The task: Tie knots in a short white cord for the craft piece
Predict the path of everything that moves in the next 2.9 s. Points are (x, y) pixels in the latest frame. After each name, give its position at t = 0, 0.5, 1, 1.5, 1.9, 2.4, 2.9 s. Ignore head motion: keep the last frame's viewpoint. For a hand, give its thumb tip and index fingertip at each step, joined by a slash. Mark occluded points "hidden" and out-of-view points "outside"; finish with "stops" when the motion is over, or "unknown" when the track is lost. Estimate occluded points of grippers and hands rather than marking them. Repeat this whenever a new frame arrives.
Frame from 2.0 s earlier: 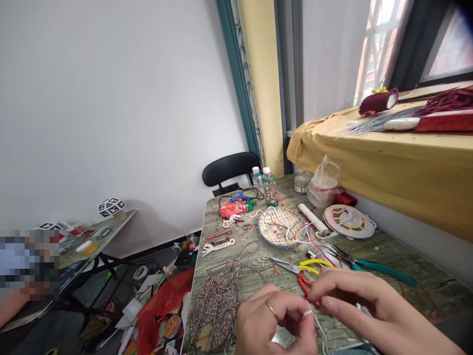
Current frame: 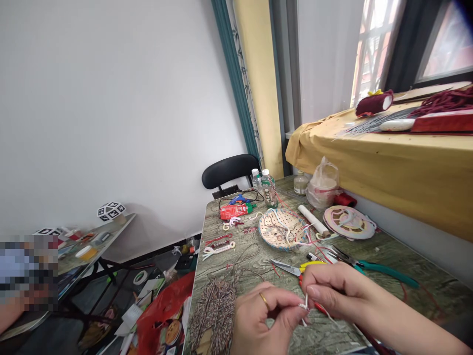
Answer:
short white cord: (306, 304) (297, 284) (294, 288) (296, 290) (296, 296) (296, 290) (300, 295)
left hand: (301, 303)/(306, 308) (282, 289)/(296, 287) (293, 287)/(291, 288) (287, 278)/(295, 290) (289, 278)/(294, 295) (293, 294)/(300, 293) (287, 294)/(294, 287)
right hand: (302, 284)/(321, 312) (300, 278)/(319, 308) (300, 286)/(304, 298) (298, 283)/(304, 300) (294, 291)/(309, 305) (301, 288)/(302, 303) (301, 298)/(300, 307)

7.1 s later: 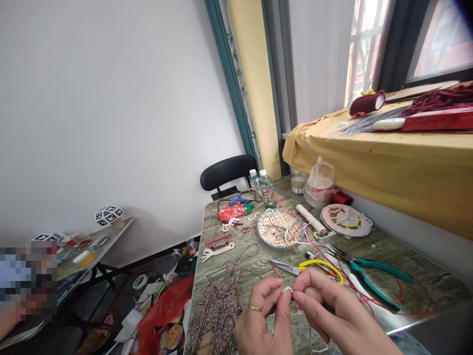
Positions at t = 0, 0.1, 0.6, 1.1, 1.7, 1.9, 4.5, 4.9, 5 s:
short white cord: (289, 289) (289, 289) (292, 293) (300, 314) (304, 321) (304, 324) (288, 295) stops
left hand: (280, 290)/(281, 284) (286, 290)/(283, 283) (288, 297)/(295, 290) (281, 301)/(293, 300) (288, 305)/(298, 307) (290, 306)/(301, 307) (293, 297)/(287, 294) (294, 301)/(290, 296) (293, 300)/(289, 297)
right hand: (287, 290)/(295, 305) (289, 291)/(297, 307) (297, 298)/(297, 305) (302, 281)/(297, 293) (299, 306)/(298, 313) (288, 312)/(301, 314) (294, 298)/(293, 312) (289, 299)/(290, 314) (289, 303)/(289, 315)

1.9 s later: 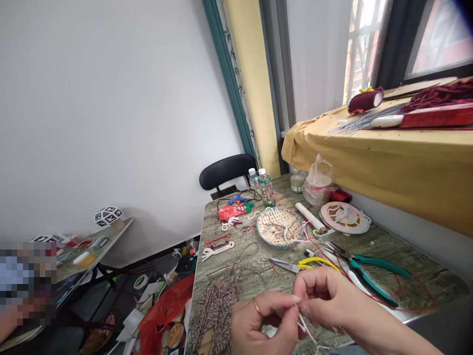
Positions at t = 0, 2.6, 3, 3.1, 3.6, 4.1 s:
short white cord: (303, 321) (287, 294) (289, 294) (289, 293) (299, 314) (298, 315)
left hand: (289, 304)/(300, 304) (292, 295)/(285, 292) (293, 299)/(289, 294) (292, 298)/(288, 296) (298, 303)/(294, 299) (299, 299)/(294, 297)
right hand: (287, 310)/(299, 311) (293, 296)/(292, 310) (288, 297)/(289, 312) (288, 301)/(288, 313) (291, 301)/(289, 313) (293, 303)/(295, 305)

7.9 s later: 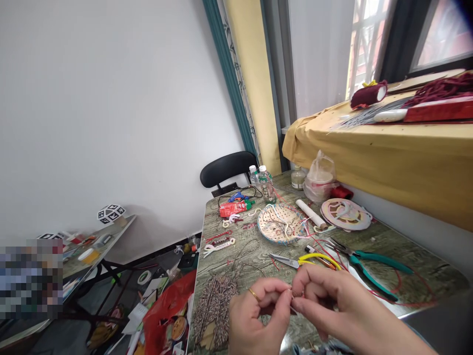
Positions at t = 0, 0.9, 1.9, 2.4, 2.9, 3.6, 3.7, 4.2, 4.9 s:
short white cord: (292, 301) (298, 309) (297, 309) (294, 296) (300, 304) (288, 284) (288, 283) (285, 285) (296, 298)
left hand: (286, 291)/(292, 292) (289, 299)/(294, 301) (298, 297)/(289, 295) (300, 299)/(287, 300) (305, 311)/(301, 307) (284, 282)/(282, 279) (283, 279)/(281, 284) (284, 274)/(282, 270) (298, 289)/(289, 288)
right hand: (289, 301)/(294, 305) (289, 304)/(297, 309) (308, 251)/(292, 243) (319, 254)/(310, 249) (295, 295)/(309, 316) (297, 291)/(294, 301) (293, 285)/(286, 286) (286, 282)/(297, 293) (289, 283)/(288, 294)

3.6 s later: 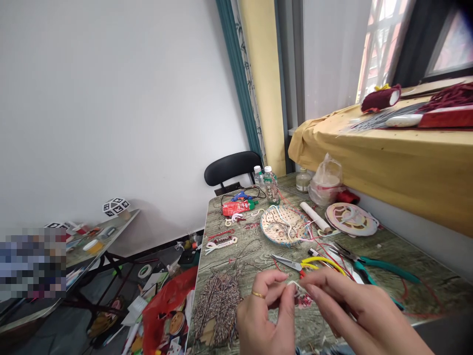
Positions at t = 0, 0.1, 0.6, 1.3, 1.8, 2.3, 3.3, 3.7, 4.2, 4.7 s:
short white cord: (294, 285) (294, 284) (292, 286) (303, 300) (305, 306) (305, 308) (309, 302) (303, 298) (294, 284) (296, 284)
left hand: (290, 283)/(288, 280) (290, 280)/(287, 284) (292, 275)/(288, 270) (305, 291)/(297, 289) (309, 292)/(301, 292) (311, 296)/(300, 295) (307, 307)/(305, 304) (305, 302)/(299, 283) (302, 290)/(287, 291) (299, 276)/(284, 287)
right hand: (304, 293)/(300, 303) (300, 286)/(292, 287) (292, 283)/(303, 294) (297, 283)/(295, 294) (295, 298)/(301, 307) (299, 300)/(304, 306) (307, 298)/(318, 311) (304, 295)/(316, 309) (298, 277)/(307, 301) (299, 285)/(297, 297)

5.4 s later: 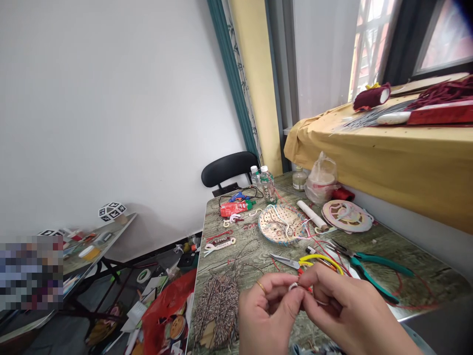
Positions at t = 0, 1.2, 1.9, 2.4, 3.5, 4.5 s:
short white cord: (293, 286) (300, 300) (294, 284) (292, 286) (309, 310) (302, 303)
left hand: (311, 286)/(300, 282) (293, 294)/(298, 293) (281, 283)/(290, 275) (305, 289)/(298, 284) (315, 294)/(308, 294) (298, 292)/(302, 289)
right hand: (301, 290)/(300, 297) (304, 297)/(312, 316) (290, 277)/(297, 292) (294, 287)/(301, 297) (297, 296)/(302, 307) (329, 343)/(286, 272)

